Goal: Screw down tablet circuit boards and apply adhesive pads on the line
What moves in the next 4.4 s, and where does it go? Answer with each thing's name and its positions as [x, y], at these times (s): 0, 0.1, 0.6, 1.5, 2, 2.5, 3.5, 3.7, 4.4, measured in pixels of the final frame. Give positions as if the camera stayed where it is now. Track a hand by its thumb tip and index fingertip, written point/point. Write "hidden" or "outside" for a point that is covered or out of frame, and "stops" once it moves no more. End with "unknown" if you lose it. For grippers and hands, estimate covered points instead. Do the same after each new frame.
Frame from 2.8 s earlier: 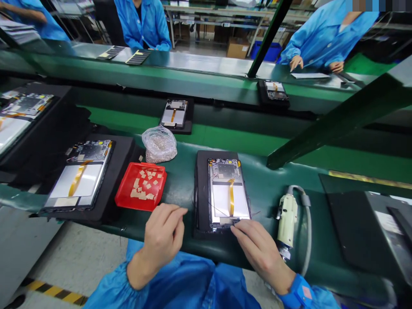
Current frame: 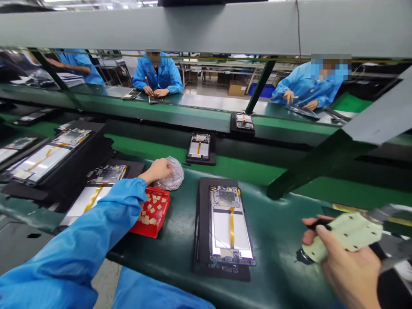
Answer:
cream electric screwdriver: [344, 235] [370, 236] [278, 170] [264, 167] [252, 165] [247, 164] [242, 162] [248, 165] [262, 167]
left hand: [176, 170]/[173, 169] [175, 168]/[172, 170] [224, 195]/[224, 199] [228, 199]/[226, 196] [221, 180]/[221, 186] [215, 179]/[215, 183] [221, 189]/[223, 192] [221, 189]/[223, 192] [227, 195]/[225, 196]
right hand: [320, 222]/[327, 221] [335, 219]/[341, 218] [261, 167]/[267, 160] [249, 166]/[250, 161] [234, 166]/[238, 161] [231, 163]/[235, 161] [253, 158]/[234, 153] [235, 163]/[234, 160] [257, 164]/[246, 164]

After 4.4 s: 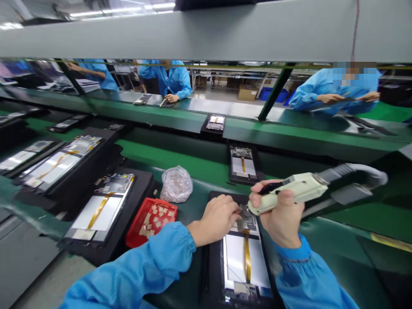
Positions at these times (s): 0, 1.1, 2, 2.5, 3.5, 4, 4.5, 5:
cream electric screwdriver: [288, 191] outside outside outside outside outside outside outside
right hand: [283, 189]/[267, 185] outside/[289, 297] outside/[275, 306] outside/[279, 305] outside/[270, 301] outside/[254, 305] outside/[257, 302] outside/[333, 296]

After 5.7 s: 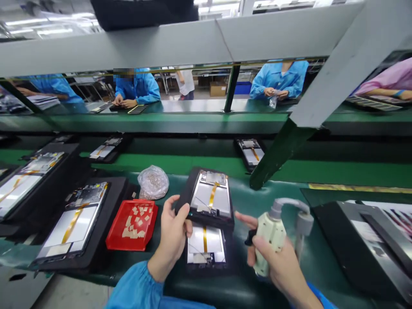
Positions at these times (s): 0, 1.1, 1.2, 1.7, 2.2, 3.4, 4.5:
cream electric screwdriver: [269, 241] [271, 217] [265, 213] [239, 189] [237, 185] [210, 169] [216, 171]
open tablet on black foam pad: [211, 195] [195, 155] stops
left hand: [189, 202]/[179, 198] [159, 186]/[157, 186] [157, 185]/[157, 187] [158, 180]/[157, 184] [162, 175]/[164, 181] [193, 186]/[194, 192] [199, 201]/[198, 202]
right hand: [251, 231]/[240, 217] [255, 210]/[253, 206] [250, 206]/[248, 202] [225, 186]/[225, 183] [223, 182]/[224, 180] [200, 168]/[201, 166] [209, 169]/[205, 169]

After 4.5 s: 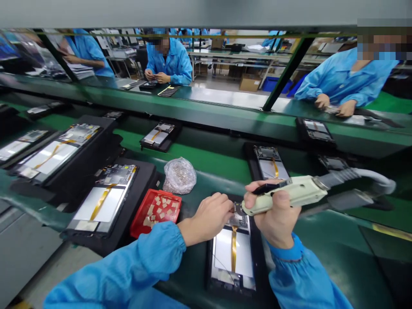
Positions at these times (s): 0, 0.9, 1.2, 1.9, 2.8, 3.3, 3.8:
cream electric screwdriver: [286, 195] outside [275, 308] outside outside outside outside
left hand: [232, 212]/[230, 213] [184, 184]/[184, 180] [184, 181]/[183, 177] [183, 177]/[181, 173] [228, 294]/[229, 295] [231, 295]/[240, 295] [209, 265]/[211, 267]
right hand: [277, 190]/[263, 185] outside/[248, 291] outside/[242, 286] outside/[227, 290] outside/[272, 300] outside outside/[262, 308]

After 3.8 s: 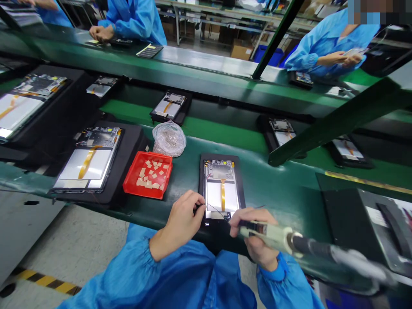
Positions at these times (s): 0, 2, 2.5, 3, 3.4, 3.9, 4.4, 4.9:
cream electric screwdriver: [269, 235] [289, 210] stops
open tablet on black foam pad: [220, 189] [273, 137] [267, 115] stops
open tablet on black foam pad: [346, 149] hidden hidden hidden [225, 186] [221, 184] stops
small black adhesive strip: hidden hidden hidden hidden hidden [194, 227] [198, 219] [212, 210]
left hand: [201, 205]/[203, 207] [248, 145]/[238, 145] [261, 170]/[258, 160] [221, 225]/[235, 228] [199, 233]/[206, 216] [187, 235]/[191, 225] [194, 218]/[201, 216] [203, 213]/[209, 214]

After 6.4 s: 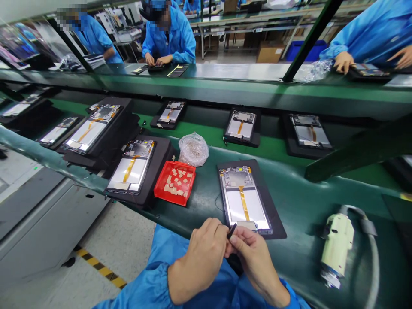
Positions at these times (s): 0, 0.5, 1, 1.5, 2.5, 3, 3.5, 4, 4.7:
small black adhesive strip: [232, 231] [231, 234] [231, 235] [245, 224] [251, 236] [247, 235] [248, 233] [253, 233] [253, 233]
left hand: [221, 237]/[228, 239] [222, 238]/[226, 242] [223, 238]/[226, 246] [184, 192]/[184, 196] [244, 239]/[252, 240] [225, 234]/[232, 235] [231, 242]/[245, 237] [239, 250]/[246, 236] [243, 250]/[250, 236]
right hand: [228, 236]/[232, 245] [228, 237]/[232, 247] [229, 239]/[232, 248] [243, 229]/[244, 230] [257, 243]/[254, 243] [270, 242]/[258, 236] [264, 241]/[252, 236] [267, 244]/[253, 234] [281, 249]/[263, 227]

